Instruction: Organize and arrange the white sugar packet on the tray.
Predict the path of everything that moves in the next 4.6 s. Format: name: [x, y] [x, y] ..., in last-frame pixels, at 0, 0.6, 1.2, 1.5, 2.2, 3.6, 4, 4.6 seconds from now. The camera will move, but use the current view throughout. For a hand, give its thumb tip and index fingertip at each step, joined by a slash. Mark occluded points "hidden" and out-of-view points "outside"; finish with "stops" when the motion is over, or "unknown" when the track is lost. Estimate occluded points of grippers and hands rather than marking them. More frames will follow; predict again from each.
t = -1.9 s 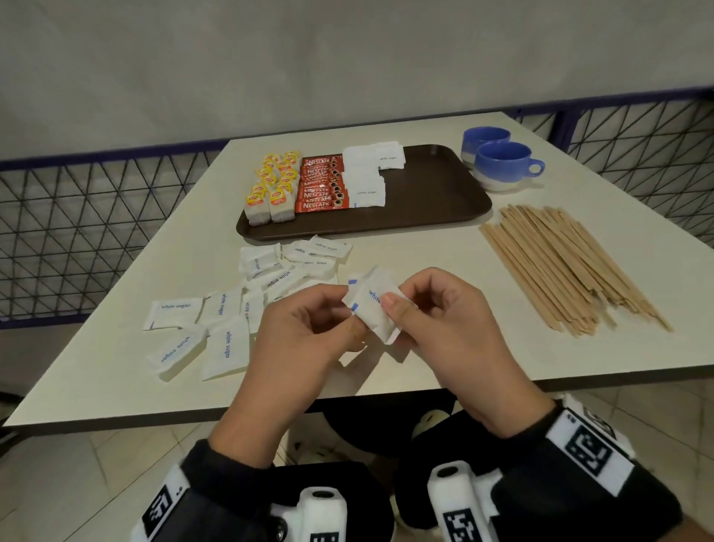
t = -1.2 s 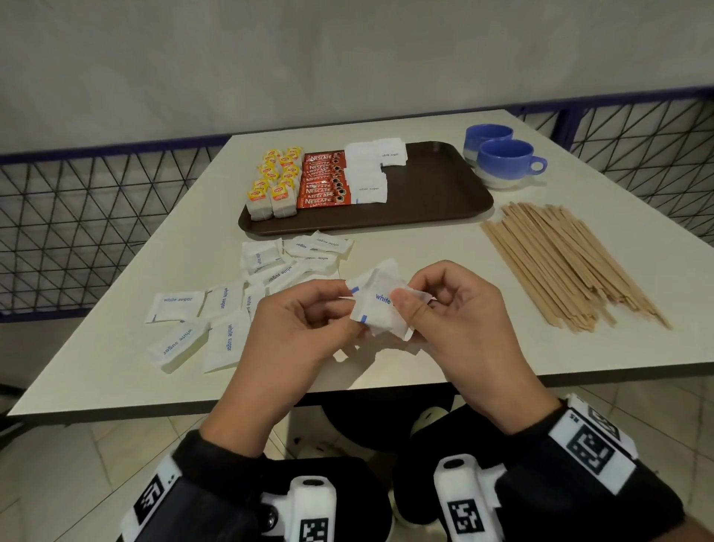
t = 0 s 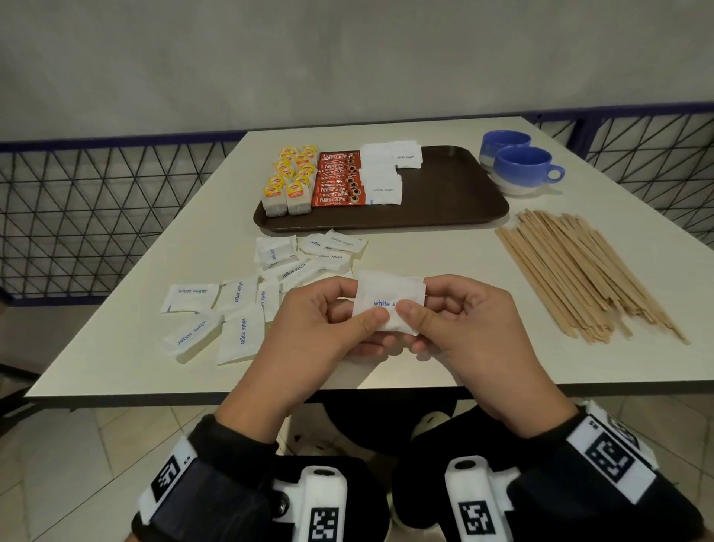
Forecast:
small stack of white sugar packets: [389, 301] [389, 295] [396, 292] [411, 279] hidden hidden [409, 163] [409, 163]
small stack of white sugar packets: [337, 247] [337, 247] [337, 247] [337, 247] [337, 247] [337, 247] [313, 247] [394, 245]
left hand: [379, 314]/[381, 303] [373, 302]/[375, 298] [369, 301]/[372, 294] [354, 294]/[356, 288] unknown

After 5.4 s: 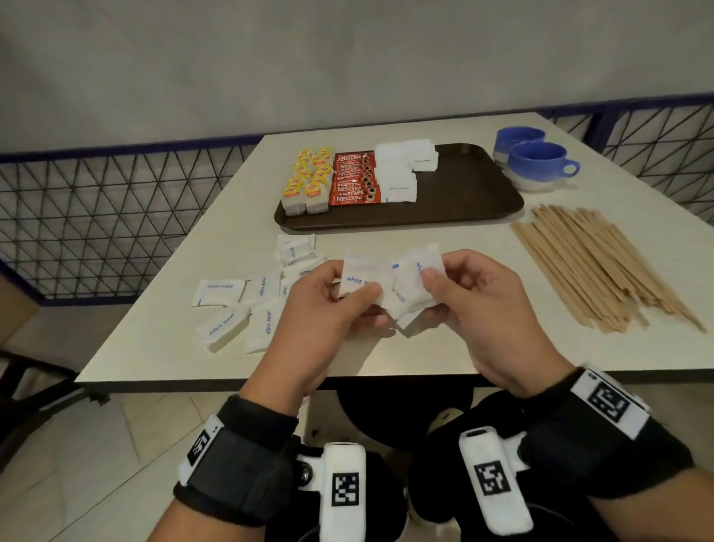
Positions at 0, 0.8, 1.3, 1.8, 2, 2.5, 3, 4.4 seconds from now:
small stack of white sugar packets: [414, 282] [424, 279] [424, 287] [421, 287] [414, 290] [413, 265] [398, 277] [401, 279]
white sugar packet: [363, 280] [378, 298] [380, 307] [392, 336] [393, 337] [380, 321] [384, 326] [387, 328]
left hand: [375, 289]/[374, 275] [392, 310]/[408, 283] [390, 285]/[391, 287] [402, 287]/[412, 305] [405, 294]/[411, 303] [379, 276]/[401, 291] [389, 281]/[400, 289] [398, 287]/[402, 298]
right hand: [429, 274]/[423, 272] [437, 269]/[437, 272] [433, 273]/[426, 276] [422, 277]/[422, 277] [415, 282]/[418, 264] [432, 269]/[425, 254] [416, 285]/[409, 268] [417, 286]/[409, 279]

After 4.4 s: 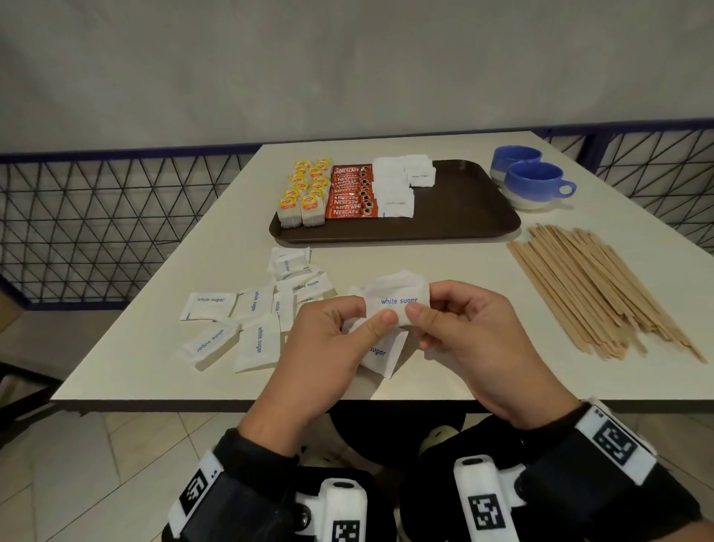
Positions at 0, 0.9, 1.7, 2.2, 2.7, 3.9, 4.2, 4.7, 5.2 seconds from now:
small stack of white sugar packets: [397, 298] hidden hidden hidden [421, 178] stops
white sugar packet: [382, 350] hidden hidden [336, 338] [351, 302] [370, 326] [372, 323] [370, 313] [381, 313]
white sugar packet: hidden [376, 319] [376, 319] [376, 319] [398, 319] [411, 325] [408, 320] [415, 314] [396, 317]

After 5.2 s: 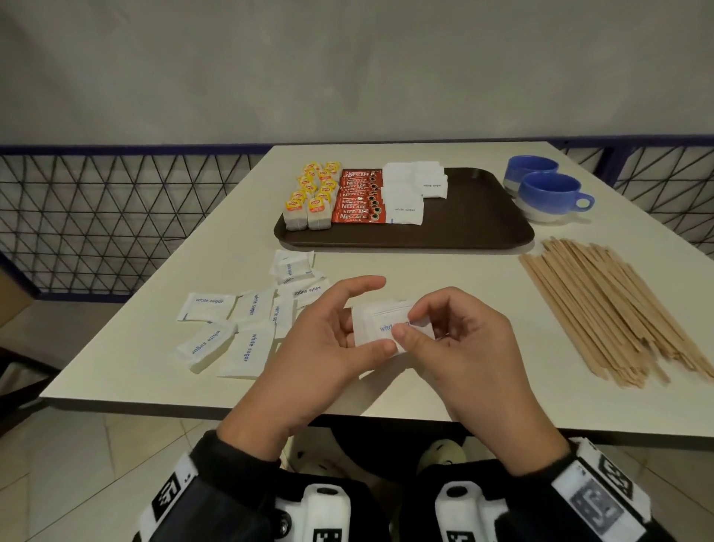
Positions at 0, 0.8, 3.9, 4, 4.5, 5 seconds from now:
white sugar packet: [385, 322] [384, 311] [434, 189] stops
white sugar packet: [399, 327] [386, 320] [434, 195] stops
small stack of white sugar packets: [292, 265] [292, 265] [292, 265] [292, 265] [290, 279] [375, 275]
left hand: [394, 346]/[387, 282] [382, 338]/[368, 267] unknown

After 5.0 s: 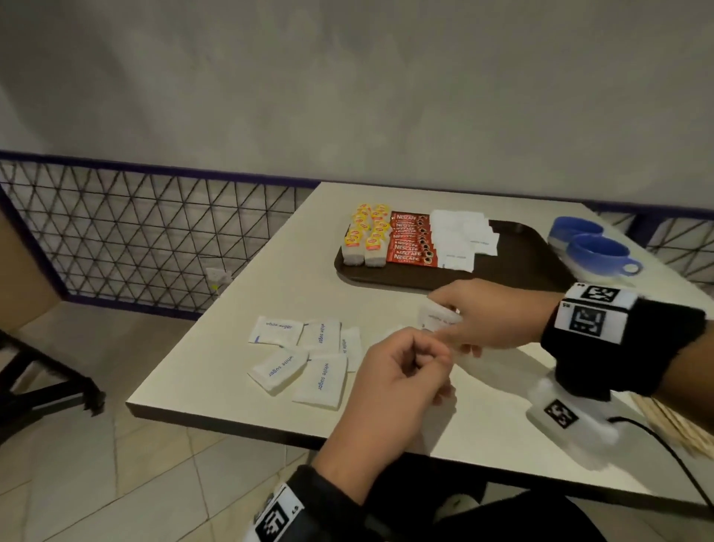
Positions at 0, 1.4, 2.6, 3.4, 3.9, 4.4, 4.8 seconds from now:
small stack of white sugar packets: [440, 318] [462, 367] [459, 367] [460, 367] [479, 359] hidden hidden
left hand: [444, 363]/[450, 366] [456, 356]/[445, 383] [459, 372]/[455, 378] [462, 360]/[440, 386] [469, 363]/[474, 383] unknown
right hand: [430, 338]/[435, 335] [519, 387]/[526, 390] [509, 366]/[497, 377] [509, 375]/[497, 373] [508, 358]/[504, 355] unknown

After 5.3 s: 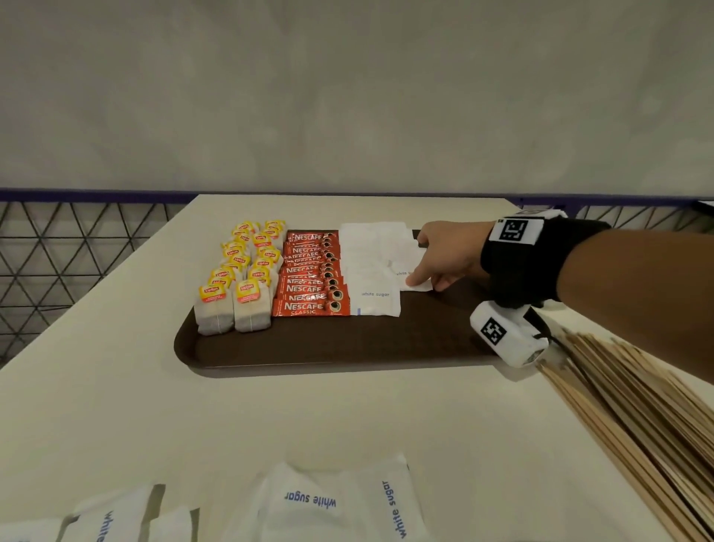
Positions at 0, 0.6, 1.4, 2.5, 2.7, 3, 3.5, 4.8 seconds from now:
white sugar packet: [389, 503] [389, 503] outside outside outside outside outside outside
white sugar packet: [307, 505] [307, 505] outside outside outside outside [368, 541] outside

